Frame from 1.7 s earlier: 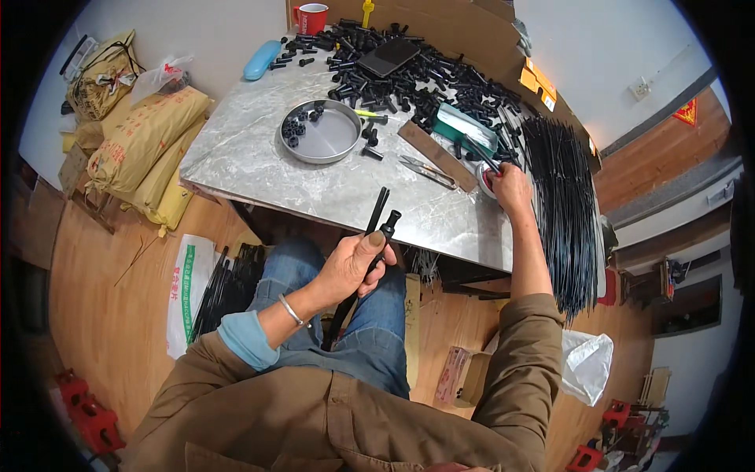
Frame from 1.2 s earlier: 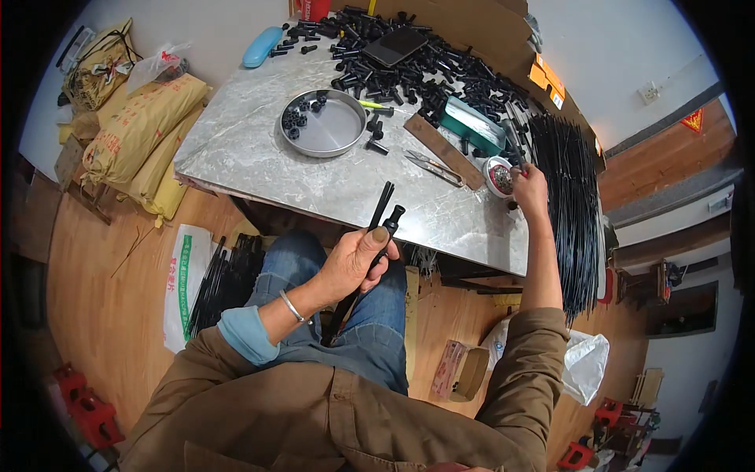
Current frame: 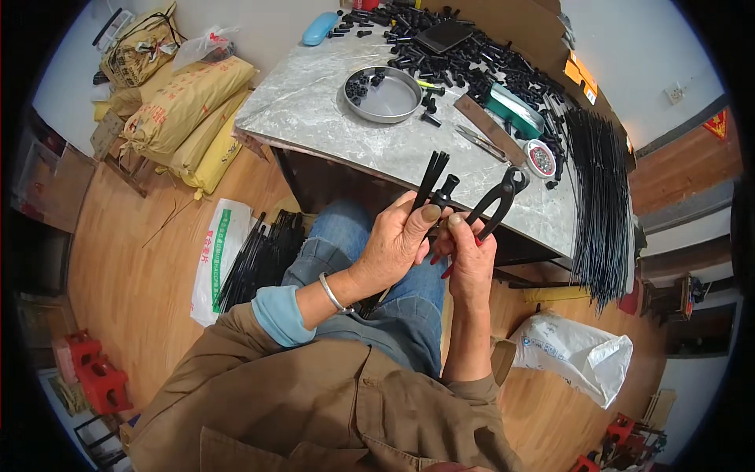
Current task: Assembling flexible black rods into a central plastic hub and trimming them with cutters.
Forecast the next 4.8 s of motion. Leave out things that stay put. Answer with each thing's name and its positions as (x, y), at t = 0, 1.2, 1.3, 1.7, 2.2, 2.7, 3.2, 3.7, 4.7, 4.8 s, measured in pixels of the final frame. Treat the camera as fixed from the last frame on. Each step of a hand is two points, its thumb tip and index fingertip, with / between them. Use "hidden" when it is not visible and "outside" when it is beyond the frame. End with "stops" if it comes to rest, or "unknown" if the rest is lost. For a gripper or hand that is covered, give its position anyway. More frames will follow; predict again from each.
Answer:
red-handled cutters: (488, 215) (478, 217) (478, 216) (480, 217) (479, 217) (453, 290) (463, 303) (477, 306) (472, 296) (473, 295)
left hand: (435, 208)/(445, 215) (429, 197)/(448, 212) (430, 198)/(448, 214) (432, 198)/(448, 213) (437, 203)/(455, 222) (429, 184)/(443, 236) (432, 197)/(442, 244) (442, 201)/(447, 247) (449, 198)/(446, 244) (446, 194)/(445, 241)
right hand: (455, 215)/(444, 218) (448, 221)/(437, 225) (448, 221)/(438, 225) (449, 221)/(439, 227) (448, 222)/(444, 216) (444, 303)/(430, 283) (446, 311)/(441, 318) (465, 315)/(456, 315) (455, 302)/(455, 306) (454, 298)/(456, 302)

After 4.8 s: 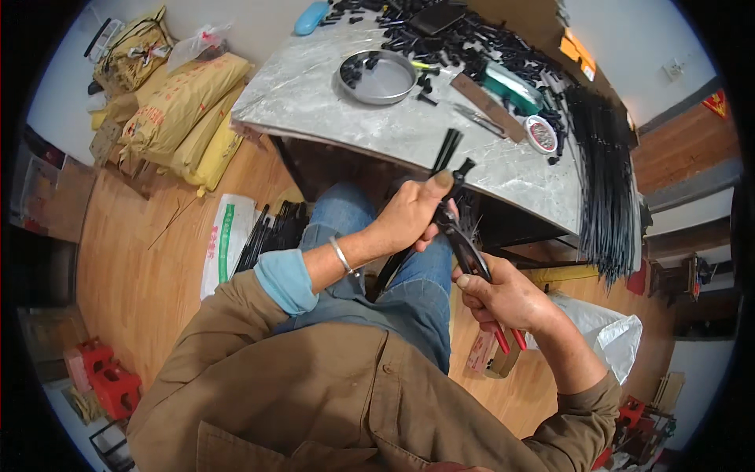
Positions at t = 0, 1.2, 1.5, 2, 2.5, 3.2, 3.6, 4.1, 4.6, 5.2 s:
black rod bundle with plastic hub: (416, 227) (475, 243) (456, 245) (400, 242) (402, 250) (397, 251) (404, 224) (401, 219) (408, 219) (408, 225)
red-handled cutters: (477, 274) (497, 164) stops
left hand: (443, 172)/(446, 221) (376, 177)/(405, 206) (488, 246)/(490, 222) (435, 206)/(432, 203) (443, 226)/(426, 220) (453, 184)/(438, 197) (382, 74)/(374, 61) (379, 81)/(366, 74) (431, 134)/(444, 138) (431, 150)/(439, 155)
right hand: (457, 278)/(459, 282) (540, 259)/(522, 247) (447, 233)/(447, 232) (418, 224)/(423, 220) (424, 233)/(424, 228) (427, 206)/(425, 212) (421, 200)/(423, 200) (417, 195)/(417, 195) (425, 188)/(418, 189) (421, 196)/(419, 198)

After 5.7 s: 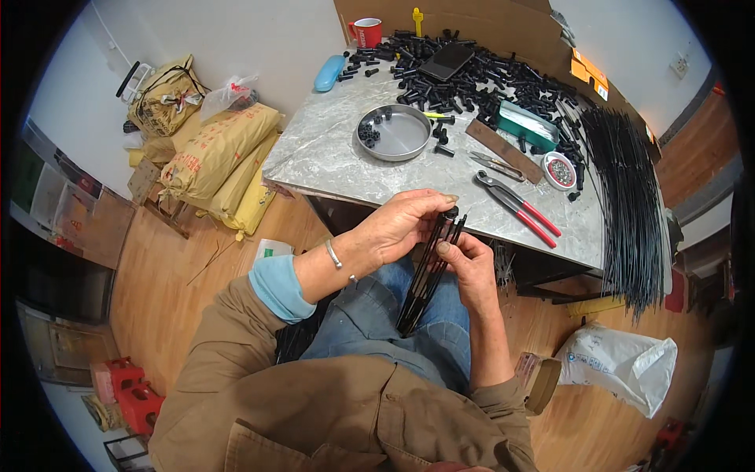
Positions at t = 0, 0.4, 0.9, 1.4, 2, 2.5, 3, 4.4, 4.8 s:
black rod bundle with plastic hub: (427, 274) (430, 272) (437, 274) (433, 276) (434, 282) (425, 292) (424, 292) (395, 273) (396, 272)
small black plastic ring hub: (451, 212) (457, 210) (467, 214) (461, 214) (465, 226) (453, 221) (444, 237) (407, 234) hidden
left hand: (445, 201)/(450, 202) (453, 200)/(458, 202) (466, 211)/(469, 206) (464, 222)/(468, 210) (462, 222)/(476, 225) (462, 232)/(453, 218) (455, 255)/(453, 250) (389, 204)/(419, 241) (399, 198)/(429, 240)
right hand: (440, 244)/(438, 246) (443, 242)/(442, 246) (450, 241)/(450, 246) (451, 242)/(449, 252) (446, 251)/(448, 260) (440, 246)/(440, 257) (445, 255)/(445, 273) (525, 214)/(537, 210) (525, 225)/(525, 228)

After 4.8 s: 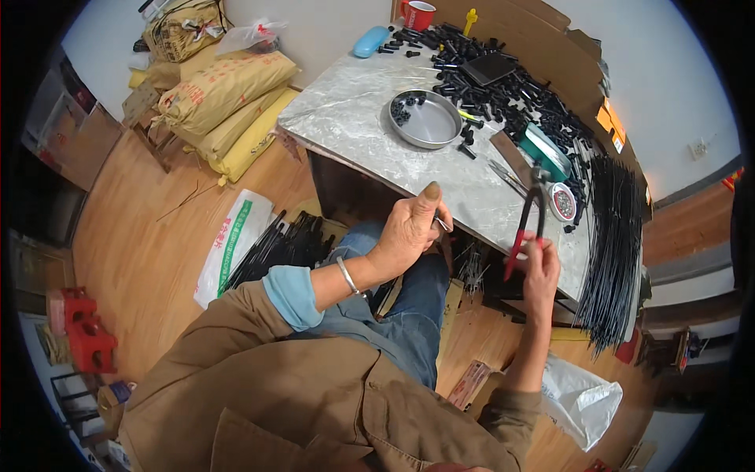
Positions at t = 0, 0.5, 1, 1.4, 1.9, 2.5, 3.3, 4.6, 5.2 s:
black rod bundle with plastic hub: (407, 257) (403, 267) (402, 267) (392, 264) (397, 264) (391, 264) (392, 273) (422, 251) (392, 253)
red-handled cutters: (531, 224) (481, 263) (462, 277) (456, 280) (450, 297) (450, 284) (439, 309) (586, 178) (479, 213)
small black plastic ring hub: hidden hidden hidden hidden hidden hidden hidden (437, 210) (418, 217)
left hand: (434, 185)/(444, 234) (438, 185)/(446, 232) (439, 189)/(444, 233) (424, 189)/(436, 234) (433, 192)/(435, 237) (428, 188)/(432, 234) (435, 206)/(433, 253) (434, 179)/(449, 226) (423, 219)/(443, 212)
right hand: (527, 243)/(524, 246) (501, 287)/(509, 274) (462, 310)/(471, 298) (458, 310)/(458, 291) (452, 319)/(456, 313) (456, 314)/(456, 290) (437, 314)/(428, 344) (573, 193)/(574, 203) (459, 209)/(445, 227)

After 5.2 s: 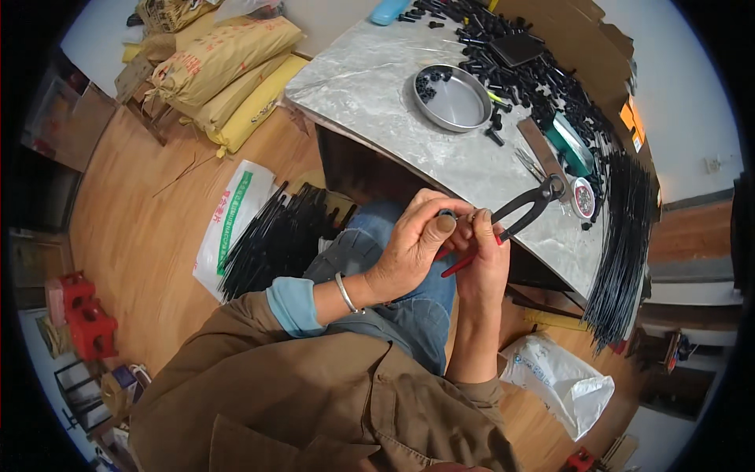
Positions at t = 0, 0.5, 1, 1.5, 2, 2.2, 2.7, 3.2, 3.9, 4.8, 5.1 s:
black rod bundle with plastic hub: (415, 254) (402, 264) (389, 265) (391, 268) (391, 266) (392, 264) (389, 263) (401, 271) (405, 278) (288, 235) (297, 227)
red-handled cutters: (513, 218) (456, 209) (446, 215) (454, 219) (454, 219) (445, 217) (433, 293) (441, 294) (461, 311) (533, 207) (542, 219)
small black plastic ring hub: (446, 216) (433, 226) hidden hidden hidden hidden hidden hidden hidden hidden hidden
left hand: (454, 222)/(470, 210) (432, 231)/(444, 210) (402, 206)/(434, 203) (409, 209)/(441, 207) (411, 210)/(443, 210) (415, 212)/(440, 210) (417, 188)/(434, 239) (432, 202)/(433, 247) (445, 218)/(442, 254) (319, 185)/(316, 171) (326, 196)/(317, 179)
right hand: (487, 207)/(470, 225) (455, 203)/(457, 213) (432, 220)/(422, 221) (438, 218)/(427, 222) (437, 222)/(429, 225) (431, 222)/(425, 216) (433, 308)/(424, 293) (432, 304)/(435, 299) (450, 316)/(450, 312) (535, 212)/(549, 204) (615, 229)/(621, 230)

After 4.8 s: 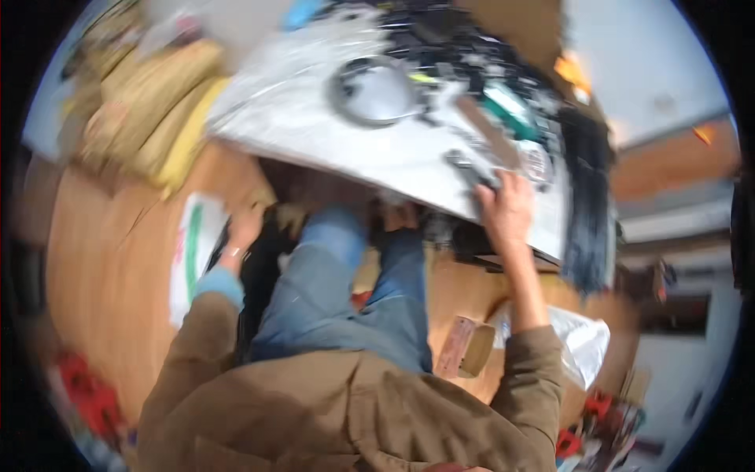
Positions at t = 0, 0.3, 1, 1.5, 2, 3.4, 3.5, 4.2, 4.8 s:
red-handled cutters: (481, 184) (493, 195) (493, 195) (493, 195) (493, 195) (493, 195) (493, 195) (486, 197) (560, 229)
bundle of thin black rods: hidden (585, 183) (593, 173) (628, 131) (523, 55) (524, 152) (524, 158) (461, 168) (481, 165)
left hand: (264, 204)/(259, 191) (274, 214)/(262, 198) (284, 217)/(279, 201) (515, 267)/(522, 274) (564, 51)/(563, 72) (580, 175)/(572, 181) (579, 184)/(572, 189) (458, 205)/(461, 211) (465, 208)/(466, 201)
right hand: (485, 187)/(499, 176) (573, 186)/(579, 185) (598, 183)/(603, 189) (645, 171)/(641, 180) (488, 180)/(476, 186) (498, 167)/(494, 113) (488, 167)/(481, 130) (480, 205)/(493, 188) (527, 120)/(502, 105)

